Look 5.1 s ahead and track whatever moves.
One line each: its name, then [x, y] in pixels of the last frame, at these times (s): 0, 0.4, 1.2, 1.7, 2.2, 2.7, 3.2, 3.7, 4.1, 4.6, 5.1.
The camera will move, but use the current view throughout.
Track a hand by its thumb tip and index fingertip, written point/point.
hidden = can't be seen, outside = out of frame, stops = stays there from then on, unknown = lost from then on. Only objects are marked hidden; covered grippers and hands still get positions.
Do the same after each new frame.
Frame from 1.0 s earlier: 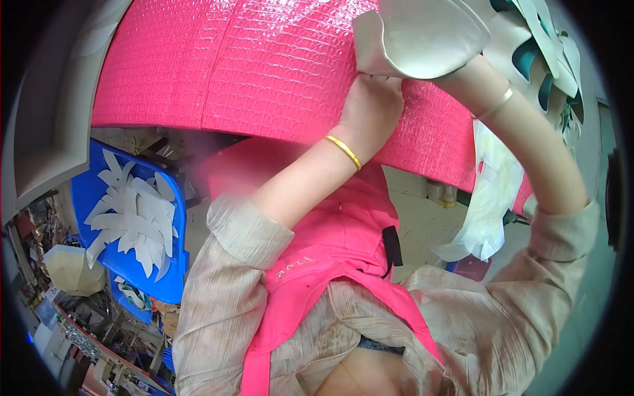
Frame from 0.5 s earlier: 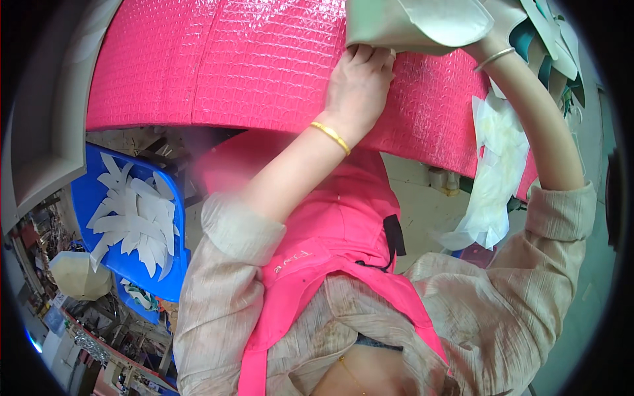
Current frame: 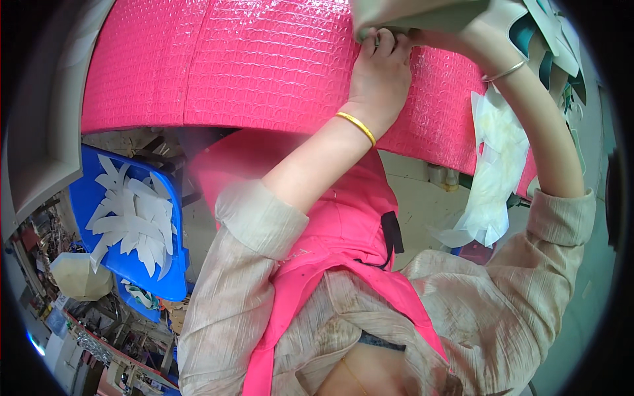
cream and mint green shoe upper: [416, 14] [486, 35] [408, 21] [396, 23] [407, 7] [365, 21] [351, 22] [366, 19] [370, 20] [378, 22] [404, 24]
left hand: [402, 64]/[404, 44] [410, 61]/[409, 55] [328, 86]/[328, 82] [334, 82]/[349, 65] [341, 86]/[346, 77] [305, 114]/[310, 89] [317, 112]/[319, 81] [336, 109]/[342, 77] [340, 109]/[343, 76] [354, 106]/[354, 72] [375, 105]/[369, 72]
right hand: [406, 24]/[403, 16] [458, 26]/[458, 19] [365, 54]/[369, 30] [364, 48]/[362, 26] [384, 41]/[378, 29] [333, 66]/[324, 48] [332, 64]/[325, 49] [352, 56]/[349, 47] [360, 47]/[355, 40] [364, 52]/[360, 42] [408, 46]/[397, 40]

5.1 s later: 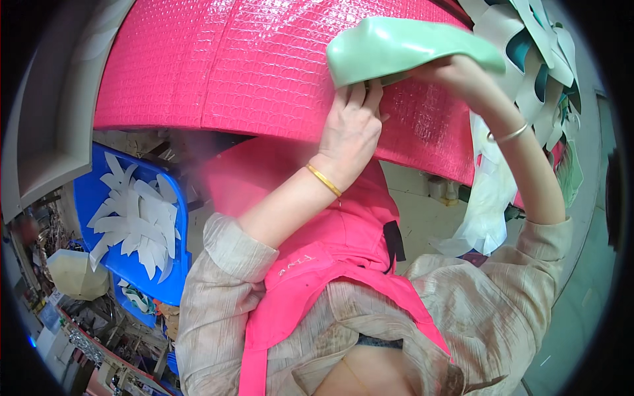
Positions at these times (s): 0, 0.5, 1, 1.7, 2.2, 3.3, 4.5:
cream and mint green shoe upper: [408, 45] [385, 39] [381, 38] [397, 41] [407, 41] [351, 33] [351, 66]
left hand: [380, 120]/[376, 89] [382, 116]/[373, 87] [383, 117]/[379, 84] [397, 108]/[394, 82] [412, 109]/[409, 76] [358, 137]/[368, 118] [333, 203]/[340, 174]
right hand: [411, 65]/[402, 59] [399, 57]/[397, 48] [386, 60]/[386, 45] [407, 61]/[397, 49] [407, 54]/[401, 42] [425, 115]/[426, 113] [369, 63]/[367, 39]

